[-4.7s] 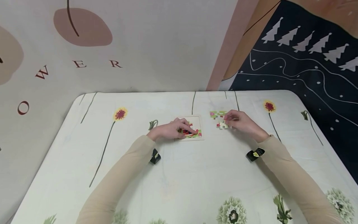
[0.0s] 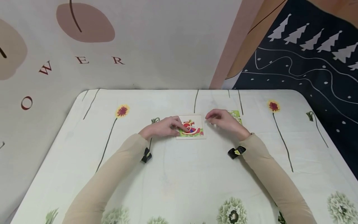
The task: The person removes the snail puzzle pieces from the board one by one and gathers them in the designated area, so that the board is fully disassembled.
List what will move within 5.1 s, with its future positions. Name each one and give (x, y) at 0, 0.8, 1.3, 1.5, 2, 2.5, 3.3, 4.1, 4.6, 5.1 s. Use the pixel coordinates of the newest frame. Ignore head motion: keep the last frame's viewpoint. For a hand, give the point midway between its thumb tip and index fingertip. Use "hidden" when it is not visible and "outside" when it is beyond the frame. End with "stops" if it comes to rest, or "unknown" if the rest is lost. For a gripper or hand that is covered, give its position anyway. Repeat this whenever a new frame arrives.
red and yellow snail shell puzzle piece: (191, 125) (191, 125) (191, 125) (192, 125) (192, 124) (193, 123) (201, 124) (213, 123) (220, 122) (226, 121)
right hand: (203, 119) (190, 121) (189, 122) (189, 123) (189, 122) (191, 121) (199, 122) (211, 119) (218, 118) (224, 117)

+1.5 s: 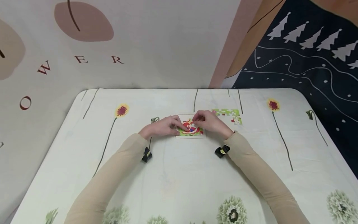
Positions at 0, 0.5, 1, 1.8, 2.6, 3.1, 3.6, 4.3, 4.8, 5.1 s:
red and yellow snail shell puzzle piece: (191, 124) (191, 124) (193, 122) (201, 123) (213, 122) (220, 121) (225, 121) stops
right hand: (189, 122) (188, 122) (190, 120) (199, 121) (211, 118) (218, 117) (224, 116) stops

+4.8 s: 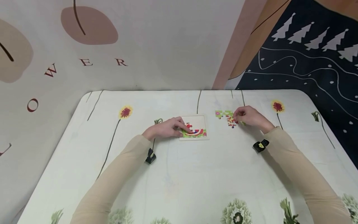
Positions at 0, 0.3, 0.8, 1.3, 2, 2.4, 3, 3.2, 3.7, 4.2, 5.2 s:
right hand: (229, 118) (229, 118) (229, 118) (226, 117) (210, 120) (199, 122) (190, 123) (187, 123) (185, 124) (184, 123) (187, 121)

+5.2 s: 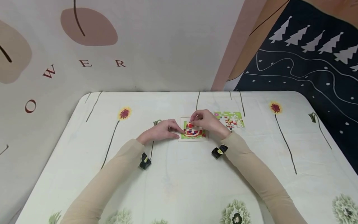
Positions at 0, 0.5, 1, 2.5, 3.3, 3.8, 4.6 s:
green puzzle piece with red snail head: (189, 126) (196, 126) (205, 125) (221, 123) (220, 124) (220, 123) hidden
left hand: (177, 136) (177, 136) (177, 136) (176, 136) (177, 136) (177, 135) (184, 134)
right hand: (186, 122) (193, 123) (203, 122) (218, 119) (218, 120) (218, 118) (208, 124)

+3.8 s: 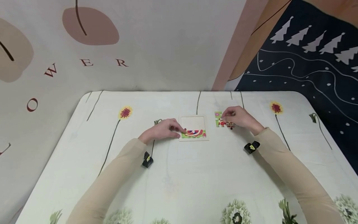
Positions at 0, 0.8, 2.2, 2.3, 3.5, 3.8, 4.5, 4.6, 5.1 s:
red and green corner puzzle piece: (202, 134) (202, 134) (202, 134) (202, 134) (203, 133) (205, 133) (214, 133) (215, 133) (225, 134)
left hand: (177, 135) (185, 134) stops
right hand: (218, 118) (209, 124) (199, 129) (198, 129) (200, 128) (203, 128) (211, 128) (212, 129) (222, 129)

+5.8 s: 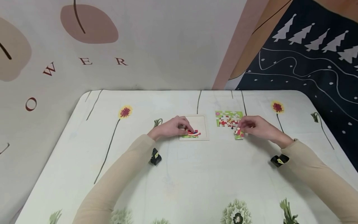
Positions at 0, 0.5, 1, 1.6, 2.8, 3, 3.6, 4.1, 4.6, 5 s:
right hand: (235, 129) (241, 127) (241, 126) (240, 127) (240, 127) (234, 128) (218, 126) (206, 126) (197, 127) (193, 130)

